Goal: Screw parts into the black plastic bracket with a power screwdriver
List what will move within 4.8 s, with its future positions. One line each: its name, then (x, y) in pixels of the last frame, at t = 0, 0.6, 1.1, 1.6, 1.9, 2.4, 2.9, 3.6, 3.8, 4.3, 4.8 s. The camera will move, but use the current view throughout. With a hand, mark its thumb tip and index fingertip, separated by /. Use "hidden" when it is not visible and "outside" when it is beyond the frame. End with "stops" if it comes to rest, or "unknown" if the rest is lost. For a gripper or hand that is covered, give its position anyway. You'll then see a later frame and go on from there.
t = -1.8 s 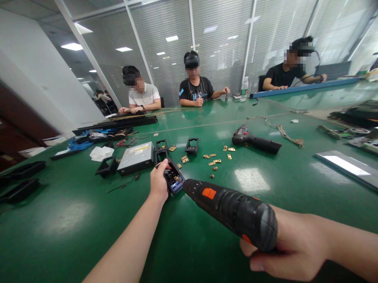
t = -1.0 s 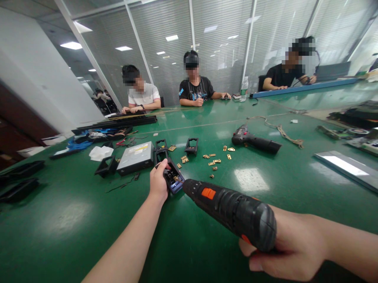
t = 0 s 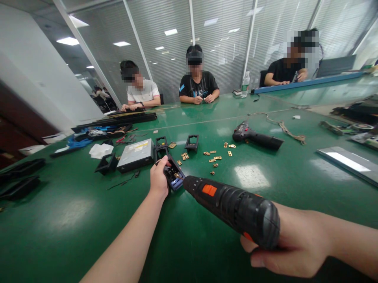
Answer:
black and orange power screwdriver: (234, 208) (233, 208) (221, 207) (221, 203) (225, 207) (229, 204) (234, 202) (233, 200) (232, 203) (236, 187) (235, 191)
right hand: (253, 261)/(262, 262) (253, 263)/(263, 261) (251, 269)/(261, 262) (246, 266)/(251, 253) (251, 264)/(247, 251) (254, 261)/(261, 253) (254, 259)/(262, 255) (251, 254)/(259, 256) (252, 250)/(228, 243) (256, 225)/(255, 210) (247, 234)/(228, 205)

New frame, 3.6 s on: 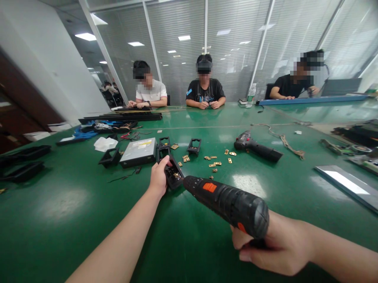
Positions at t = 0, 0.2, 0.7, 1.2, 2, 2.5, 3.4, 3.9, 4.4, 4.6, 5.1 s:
black and orange power screwdriver: (229, 204) (227, 206) (233, 192) (231, 197) (228, 196) (241, 206) (248, 202) (248, 209) (248, 219) stops
black plastic bracket with brass parts: (173, 173) (172, 172) (174, 172) (173, 173) (173, 172) (178, 175) stops
left hand: (169, 156)/(169, 164) (169, 156)/(169, 164) (169, 155)/(169, 165) (168, 155)/(169, 164) (168, 156)/(169, 163) (171, 156)/(172, 166) (176, 157)/(176, 168) stops
right hand: (241, 256)/(248, 259) (242, 253)/(221, 243) (248, 231)/(249, 213) (239, 239)/(223, 209) (239, 246)/(225, 229) (251, 250)/(234, 225) (252, 242)/(227, 216) unknown

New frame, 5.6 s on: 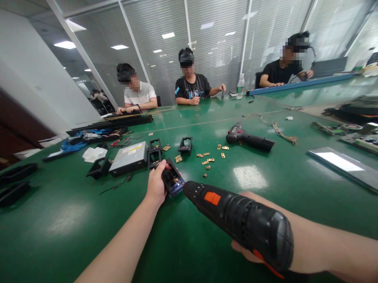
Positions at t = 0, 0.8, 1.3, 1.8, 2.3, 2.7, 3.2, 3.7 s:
right hand: (244, 261)/(240, 244) (240, 275)/(231, 238) (246, 271)/(236, 249) (247, 268)/(228, 245) unknown

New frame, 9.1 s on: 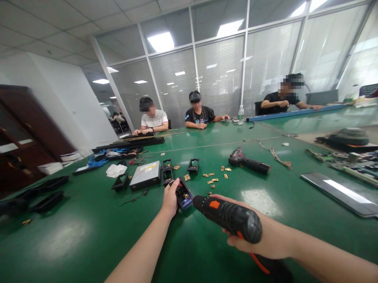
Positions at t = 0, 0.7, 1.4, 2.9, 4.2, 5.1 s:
black and orange power screwdriver: (229, 217) (229, 217) (227, 225) (218, 232) (222, 223) (227, 222)
left hand: (180, 178)/(180, 185) (179, 178)/(178, 187) (169, 177)/(178, 180) (175, 182)/(177, 182) (176, 180)/(180, 180) (178, 179)/(180, 180)
right hand: (231, 246)/(212, 196) (230, 261)/(228, 238) outside/(231, 248) (215, 263)/(205, 208) (220, 277)/(220, 252) (229, 272)/(229, 251)

